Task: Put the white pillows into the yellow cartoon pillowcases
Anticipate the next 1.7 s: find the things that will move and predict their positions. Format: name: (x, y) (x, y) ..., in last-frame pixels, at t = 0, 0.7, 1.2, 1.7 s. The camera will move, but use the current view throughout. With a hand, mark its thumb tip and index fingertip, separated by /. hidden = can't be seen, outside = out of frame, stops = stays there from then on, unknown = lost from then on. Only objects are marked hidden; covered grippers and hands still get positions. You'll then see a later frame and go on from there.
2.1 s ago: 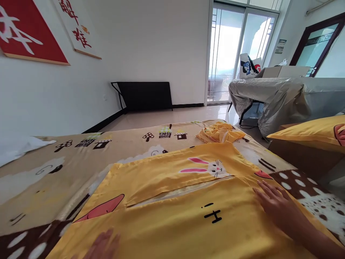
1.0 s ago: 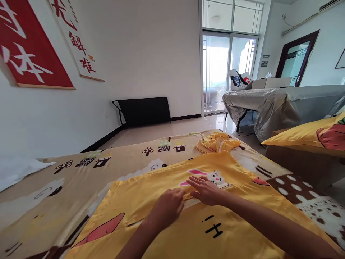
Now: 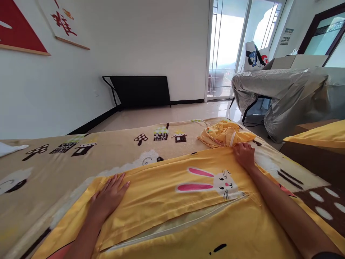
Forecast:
yellow rabbit-print pillowcase: (181, 212) (171, 213) (169, 216) (166, 216)
crumpled yellow pillowcase: (225, 135) (217, 133) stops
right hand: (234, 147)/(236, 146) (223, 141)/(225, 139) (207, 146)/(208, 143) (197, 150)/(198, 145)

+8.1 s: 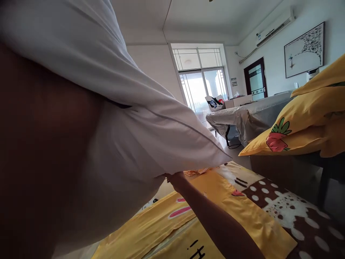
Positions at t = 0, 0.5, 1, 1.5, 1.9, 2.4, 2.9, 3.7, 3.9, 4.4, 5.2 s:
white pillow with navy stripe: (121, 129) (107, 110) (162, 175) (166, 202) (164, 206) (167, 216) (192, 202) (190, 198) (182, 199) (167, 213) (172, 206)
right hand: (148, 172)/(157, 153) (180, 97)/(178, 94) (160, 130)/(160, 129) (119, 199)/(115, 182) (117, 187)/(126, 191) (102, 208)/(96, 219) outside outside (138, 236)/(131, 240) (141, 220)/(137, 225) outside/(113, 248)

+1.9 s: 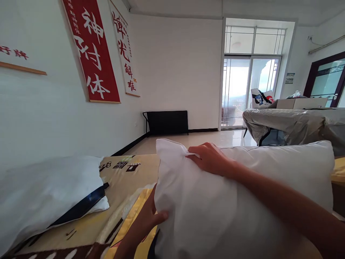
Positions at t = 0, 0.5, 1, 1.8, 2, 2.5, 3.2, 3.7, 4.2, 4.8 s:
white pillow with navy stripe: (240, 201) (248, 216) (255, 206) (244, 197) (243, 197) (245, 212) (227, 198) (218, 189) (215, 186) (224, 199)
left hand: (167, 211)/(166, 183) (173, 201)/(169, 198) (166, 199)/(164, 207) (162, 209)/(165, 208) (164, 203)/(167, 202) (198, 230)/(180, 187) (169, 193)/(166, 201) (163, 192)/(160, 196) (169, 194)/(164, 199) (167, 206)/(166, 197)
right hand: (188, 157)/(194, 164) (186, 176)/(180, 187) (179, 248)/(176, 247) (180, 235)/(178, 234) (190, 212)/(182, 213) (203, 201)/(200, 205) outside/(179, 219) (177, 187)/(180, 174) (179, 182)/(180, 183) (187, 185)/(191, 190)

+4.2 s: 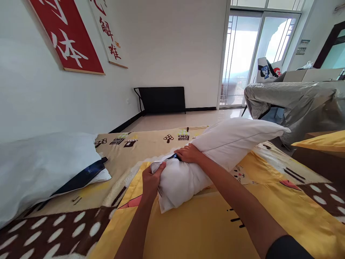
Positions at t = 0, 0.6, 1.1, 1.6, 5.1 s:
white pillow with navy stripe: (213, 157) (223, 167) (233, 171) (266, 152) hidden
left hand: (166, 164)/(162, 170) (165, 174)/(163, 167) (185, 195)/(186, 171) unknown
right hand: (176, 154)/(177, 156) (185, 156)/(189, 161) (197, 151)/(203, 160) (200, 159)/(207, 169) unknown

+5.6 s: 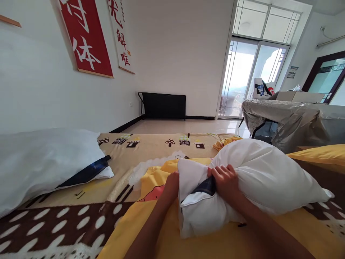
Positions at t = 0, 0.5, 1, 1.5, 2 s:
yellow rabbit-print pillowcase: (172, 227) (199, 222) (199, 238) (204, 240) (203, 233)
white pillow with navy stripe: (248, 183) (244, 168) (246, 182) (248, 180) (248, 177)
left hand: (187, 178)/(184, 183) (178, 172)/(183, 174) (182, 171)/(184, 173) (185, 172)/(186, 174) (186, 173)/(187, 175)
right hand: (212, 167)/(216, 177) (214, 145)/(216, 151) (206, 179)/(207, 176) (219, 180)/(225, 192) (217, 187)/(209, 177)

